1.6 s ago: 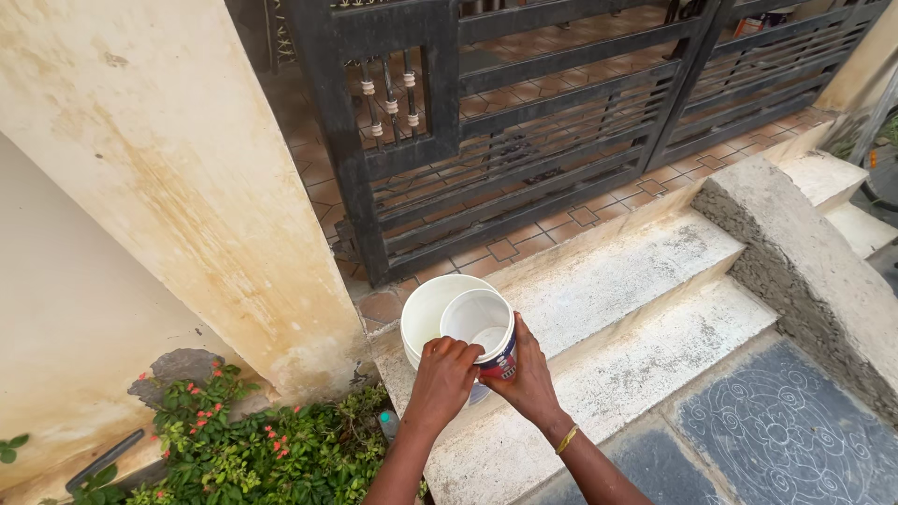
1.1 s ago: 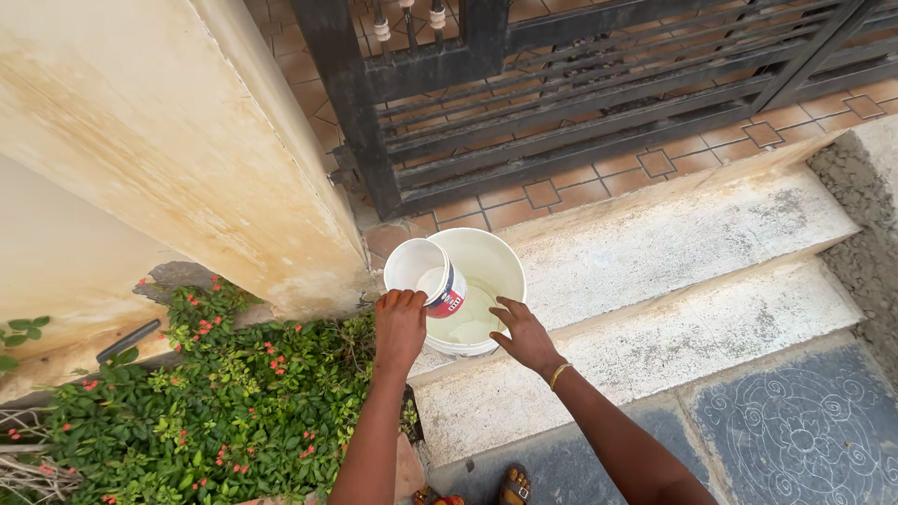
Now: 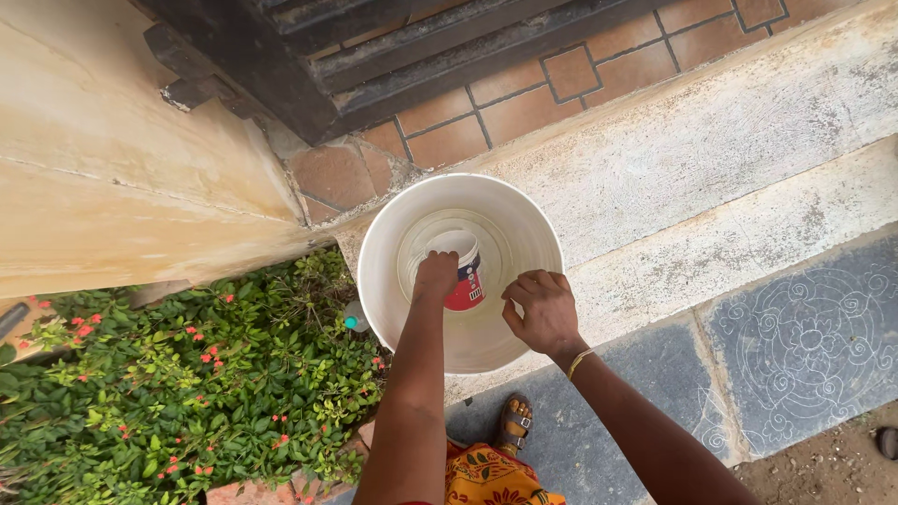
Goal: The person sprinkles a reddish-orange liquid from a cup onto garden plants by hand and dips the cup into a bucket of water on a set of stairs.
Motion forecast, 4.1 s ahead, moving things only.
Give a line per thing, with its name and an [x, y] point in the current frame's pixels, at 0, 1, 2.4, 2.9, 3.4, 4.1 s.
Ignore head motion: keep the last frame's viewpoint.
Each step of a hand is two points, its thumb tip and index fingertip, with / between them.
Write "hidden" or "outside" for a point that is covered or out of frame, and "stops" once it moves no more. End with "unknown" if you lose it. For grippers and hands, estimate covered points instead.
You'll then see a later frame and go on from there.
small white plastic cup with red and blue label: [457, 271] [468, 272] outside outside hidden outside
left hand: [449, 271]/[450, 263] [466, 267]/[450, 251] outside unknown
right hand: [510, 302]/[510, 299] [513, 300]/[506, 295] [475, 410]/[398, 398] outside outside outside

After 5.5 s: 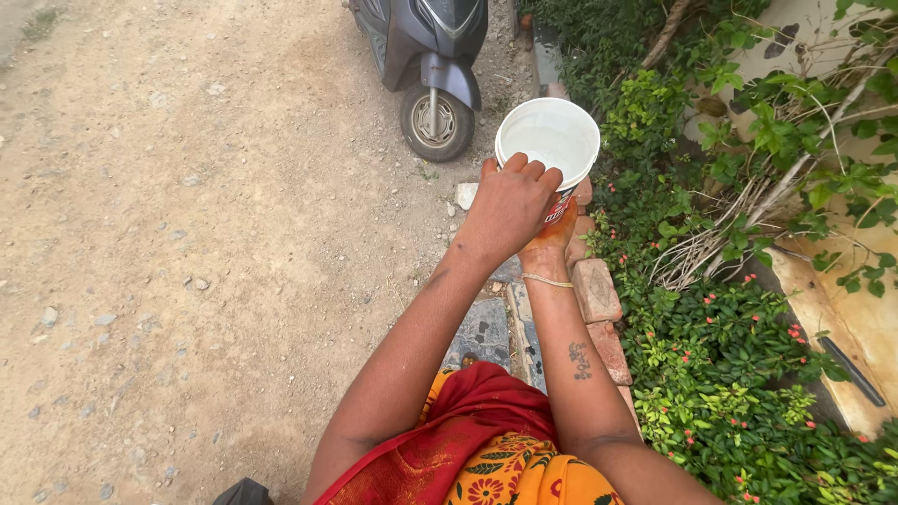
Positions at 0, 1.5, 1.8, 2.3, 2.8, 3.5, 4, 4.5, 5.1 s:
small white plastic cup with red and blue label: [547, 159] outside outside outside outside outside outside outside outside
left hand: [552, 199]/[548, 189] outside outside outside outside outside outside outside outside
right hand: [571, 188]/[552, 167] [457, 11]/outside outside outside outside outside outside outside outside

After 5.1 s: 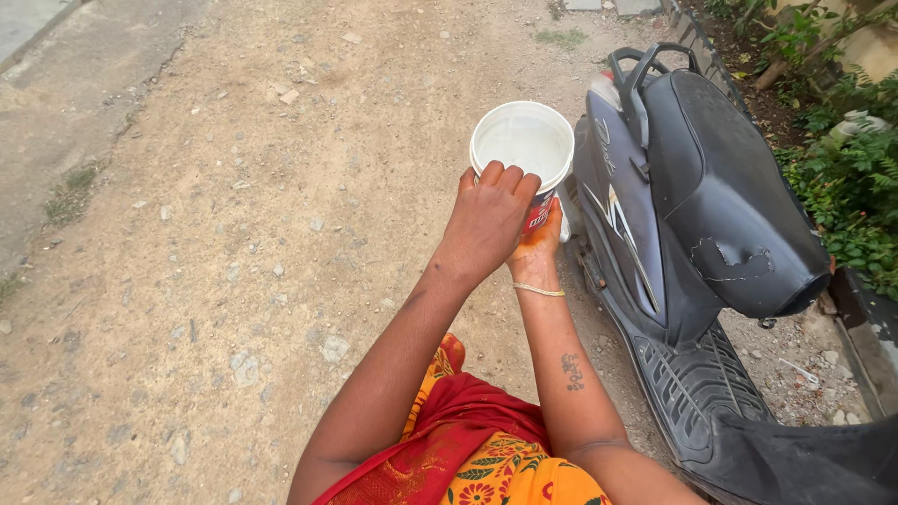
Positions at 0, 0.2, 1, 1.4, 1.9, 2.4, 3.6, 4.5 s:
small white plastic cup with red and blue label: [523, 160] [511, 135] outside outside outside outside outside outside
left hand: [521, 207]/[527, 186] [497, 170]/[503, 152] outside outside outside outside outside outside
right hand: [558, 201]/[521, 178] [544, 181]/[516, 157] [552, 44]/[529, 26] [558, 16]/[542, 0] outside outside outside outside

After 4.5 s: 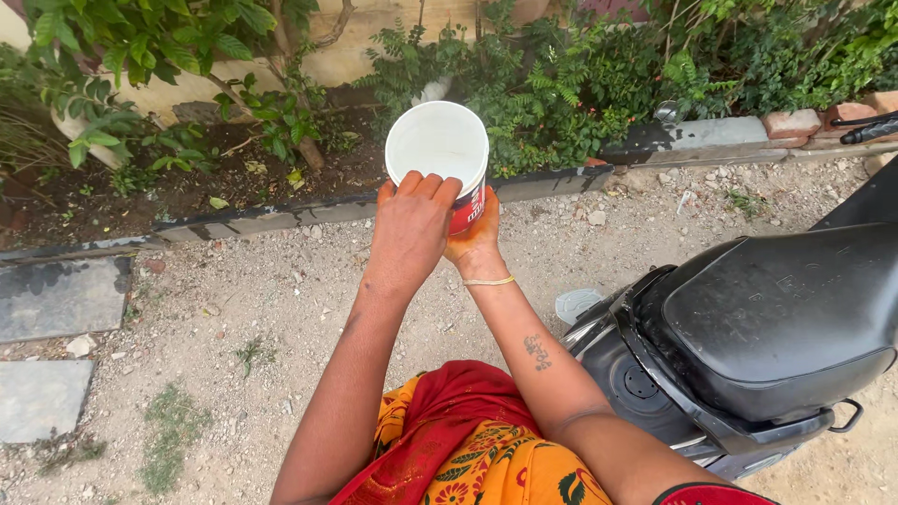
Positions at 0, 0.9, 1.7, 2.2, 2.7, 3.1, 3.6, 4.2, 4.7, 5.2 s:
small white plastic cup with red and blue label: [439, 161] [415, 18] outside outside outside outside outside outside outside outside
left hand: [446, 212]/[451, 193] [404, 56]/[398, 41] [460, 15]/[454, 6] outside outside outside outside outside outside outside
right hand: [492, 189]/[453, 171] [484, 93]/[478, 94] [648, 76]/[633, 80] [630, 14]/[614, 17] outside outside outside outside outside outside

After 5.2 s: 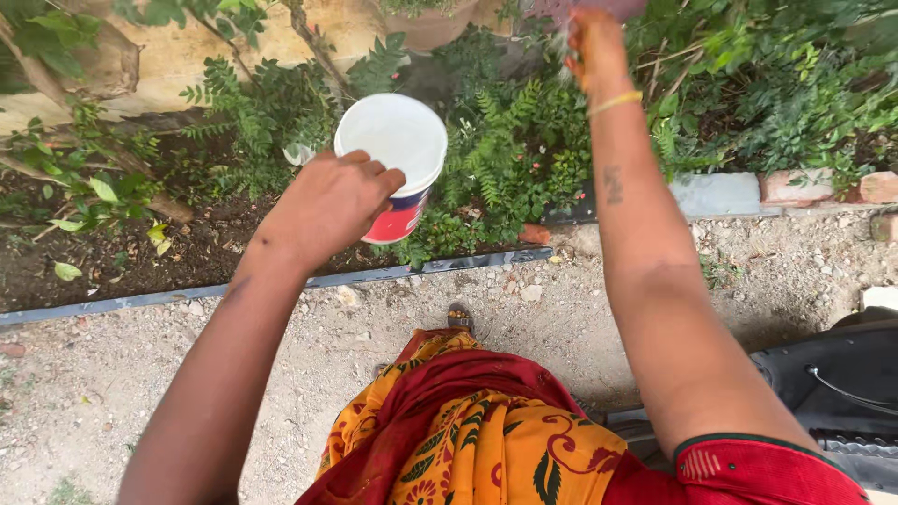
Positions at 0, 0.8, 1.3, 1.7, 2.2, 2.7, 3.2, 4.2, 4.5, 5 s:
small white plastic cup with red and blue label: [391, 163] [555, 96] [486, 178] [483, 145] [405, 203] [350, 217] [365, 215] [407, 153] [383, 170] [366, 232]
left hand: [376, 198]/[387, 187] [528, 144]/[545, 131] [480, 183]/[497, 180] [467, 172]/[481, 163] [413, 212]/[426, 201] [359, 249]/[359, 232] [374, 230]/[387, 211] [411, 194]/[406, 180] [389, 210]/[376, 199] [373, 247]/[384, 231]
right hand: [586, 8]/[579, 12] [730, 25]/[711, 28] [621, 110]/[614, 110] [633, 9]/[616, 26] [477, 116]/[470, 119] outside/[423, 4] [400, 91]/[397, 109] [453, 3]/[451, 31] outside [485, 97]/[480, 96]

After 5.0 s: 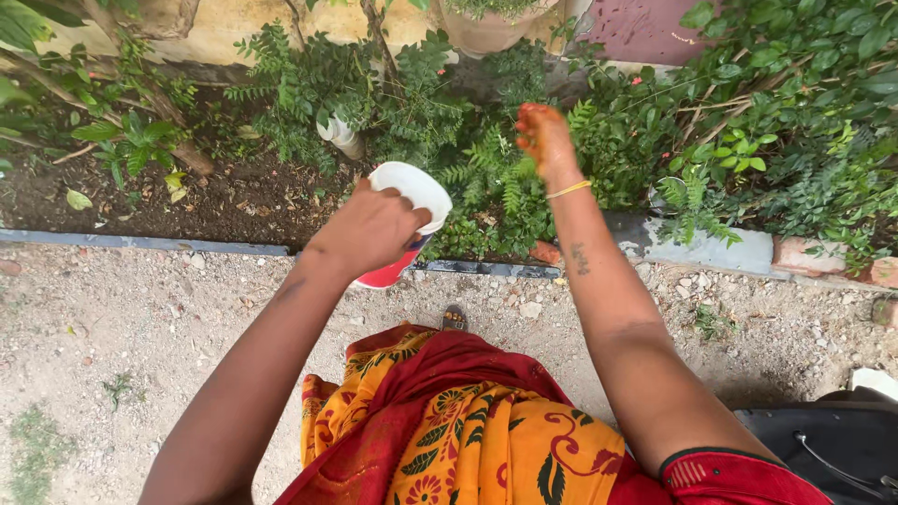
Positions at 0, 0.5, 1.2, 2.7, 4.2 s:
small white plastic cup with red and blue label: [401, 222] [338, 199] [317, 239] [398, 202] [433, 208]
left hand: [406, 238]/[418, 225] [350, 246]/[339, 236] [327, 237]/[331, 225] [405, 233]/[403, 216] [440, 225]/[446, 214]
right hand: [530, 112]/[526, 111] outside/[502, 7] [419, 118]/[413, 121] [575, 16]/[558, 23] [889, 49]/[866, 60]

